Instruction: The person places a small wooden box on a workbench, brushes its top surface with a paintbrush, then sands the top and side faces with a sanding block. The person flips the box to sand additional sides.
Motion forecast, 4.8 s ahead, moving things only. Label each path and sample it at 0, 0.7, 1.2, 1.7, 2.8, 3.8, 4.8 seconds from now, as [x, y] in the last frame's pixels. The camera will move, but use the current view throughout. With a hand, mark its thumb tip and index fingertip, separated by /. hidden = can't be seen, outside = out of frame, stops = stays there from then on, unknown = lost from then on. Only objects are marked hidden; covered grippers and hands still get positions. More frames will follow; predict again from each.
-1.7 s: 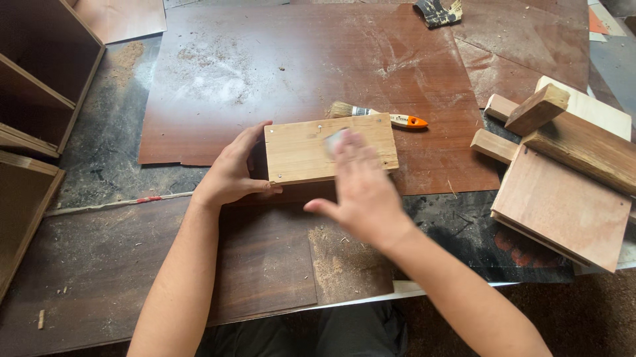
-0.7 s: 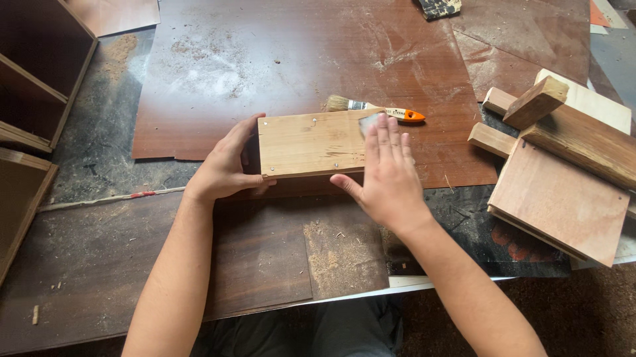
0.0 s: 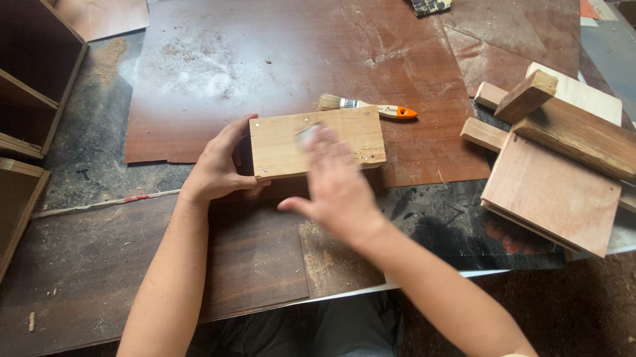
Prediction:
small gray sanding block: [312, 139] [280, 123] [299, 118] [356, 133] [338, 116] [272, 121] [268, 140]
right hand: [281, 209]/[313, 132] [245, 179]/[276, 110] [259, 177]/[296, 110] [316, 191]/[354, 126] [297, 167]/[333, 107] [230, 185]/[271, 115] [233, 217]/[263, 140]

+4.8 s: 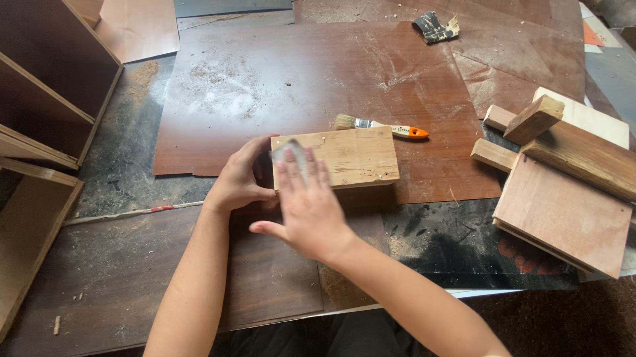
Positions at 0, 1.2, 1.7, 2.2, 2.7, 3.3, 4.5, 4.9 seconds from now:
small gray sanding block: [289, 157] [373, 127] [361, 123] [271, 148] [340, 129] [392, 124] [309, 165] [347, 149]
left hand: [279, 193]/[274, 133] [286, 195]/[275, 134] [285, 195]/[275, 134] [285, 192]/[261, 121] [285, 198]/[273, 137] stops
right hand: [254, 229]/[284, 156] [323, 162]/[365, 118] [308, 162]/[349, 112] [238, 216]/[267, 149] [285, 173]/[326, 116] [341, 166]/[380, 122] [275, 233]/[304, 166] [294, 207]/[338, 147]

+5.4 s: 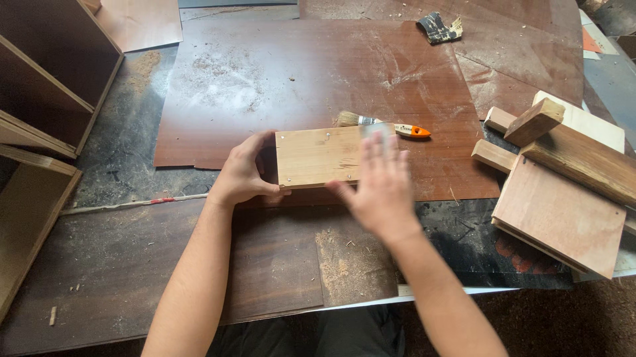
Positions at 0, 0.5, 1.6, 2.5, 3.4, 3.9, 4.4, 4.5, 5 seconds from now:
small gray sanding block: [376, 137] [276, 141] [398, 121] [381, 117] [301, 131] [404, 121] [311, 139] [358, 130] [272, 163]
left hand: [287, 190]/[276, 132] [287, 172]/[277, 133] [289, 190]/[277, 131] [285, 191]/[275, 132] [287, 188]/[278, 130] [286, 188]/[276, 131] [283, 188]/[276, 129] [285, 190]/[275, 130] [287, 179]/[276, 130]
right hand: [327, 180]/[368, 134] [236, 209]/[268, 148] [349, 151]/[388, 115] [322, 142]/[367, 111] [263, 186]/[296, 130] [354, 150]/[393, 118] [280, 200]/[309, 140] [317, 183]/[353, 132] [243, 237]/[273, 170]

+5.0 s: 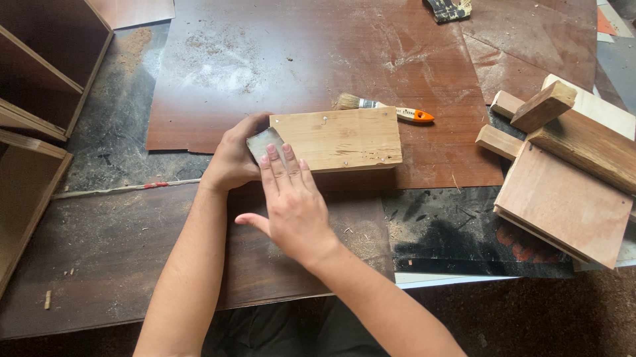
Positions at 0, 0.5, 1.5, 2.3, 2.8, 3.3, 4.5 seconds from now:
small gray sanding block: [267, 147] [355, 121] [286, 122] [371, 104] [271, 117] [369, 106] [377, 100]
right hand: [238, 223]/[268, 155] [303, 176]/[348, 125] [250, 189]/[288, 122] [317, 140]/[364, 99] [235, 185]/[275, 126] [309, 147]/[361, 105] [328, 134]/[372, 99]

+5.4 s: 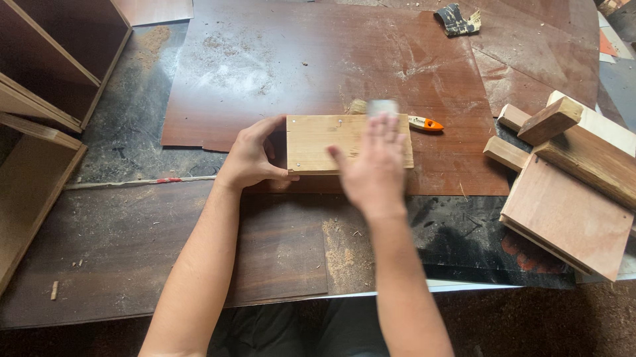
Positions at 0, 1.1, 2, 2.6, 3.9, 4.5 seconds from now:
small gray sanding block: [383, 113] [359, 128] [419, 123] [381, 136] [303, 129] [292, 135]
right hand: [329, 142]/[376, 112] [311, 183]/[354, 134] [361, 157]/[411, 125] [329, 192]/[378, 140] [261, 203]/[304, 134] [262, 207]/[299, 139]

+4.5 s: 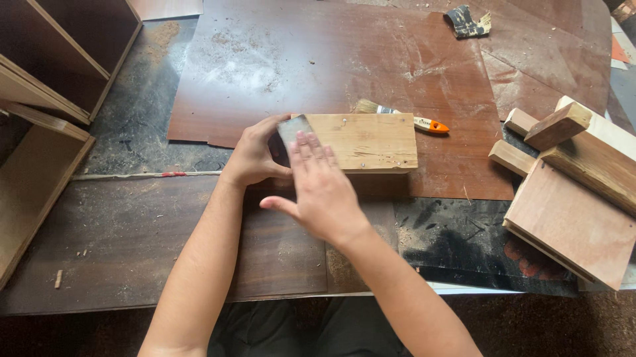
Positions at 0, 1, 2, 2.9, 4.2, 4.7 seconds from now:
small gray sanding block: [296, 132] [420, 108] [287, 132] [371, 120] [301, 134] [320, 123]
right hand: [265, 203]/[303, 136] [366, 137]/[411, 108] [267, 203]/[292, 140] [322, 173]/[365, 125] [266, 204]/[307, 138] [269, 190]/[317, 131]

